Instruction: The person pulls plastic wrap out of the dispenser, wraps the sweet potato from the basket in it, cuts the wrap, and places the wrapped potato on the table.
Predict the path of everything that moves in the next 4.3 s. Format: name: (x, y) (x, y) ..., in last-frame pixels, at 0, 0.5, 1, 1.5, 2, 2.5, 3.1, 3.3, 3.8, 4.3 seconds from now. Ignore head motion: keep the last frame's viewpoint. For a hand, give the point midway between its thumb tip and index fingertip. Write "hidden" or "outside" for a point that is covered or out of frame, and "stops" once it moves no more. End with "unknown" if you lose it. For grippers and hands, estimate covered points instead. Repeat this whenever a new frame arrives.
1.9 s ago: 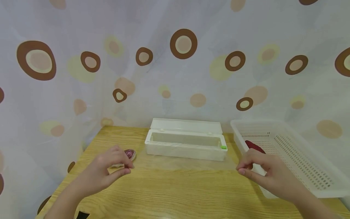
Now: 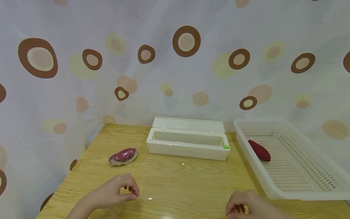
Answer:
right hand: (231, 211) (227, 208) (223, 204) (225, 201) (237, 185) (250, 155) (257, 130) (259, 127) (262, 132) (261, 139)

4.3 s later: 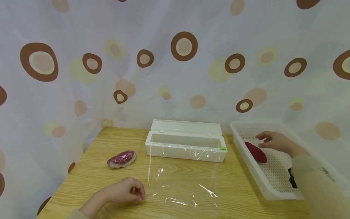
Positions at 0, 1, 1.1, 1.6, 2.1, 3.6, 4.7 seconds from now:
bare red sweet potato: (256, 153) (256, 153) (256, 152) (257, 152) (260, 147) (271, 133) (263, 131)
right hand: (257, 141) (253, 148) (253, 148) (254, 148) (257, 144) (269, 130) (262, 129)

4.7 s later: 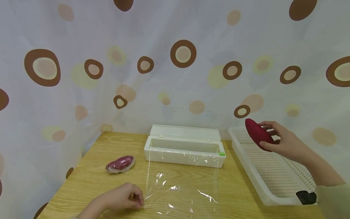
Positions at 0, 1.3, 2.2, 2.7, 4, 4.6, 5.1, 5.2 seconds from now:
bare red sweet potato: (260, 135) (222, 145) (196, 169) (186, 179) (180, 192) stops
right hand: (260, 134) (224, 145) (199, 168) (190, 178) (184, 189) (189, 187) (201, 188) (204, 191)

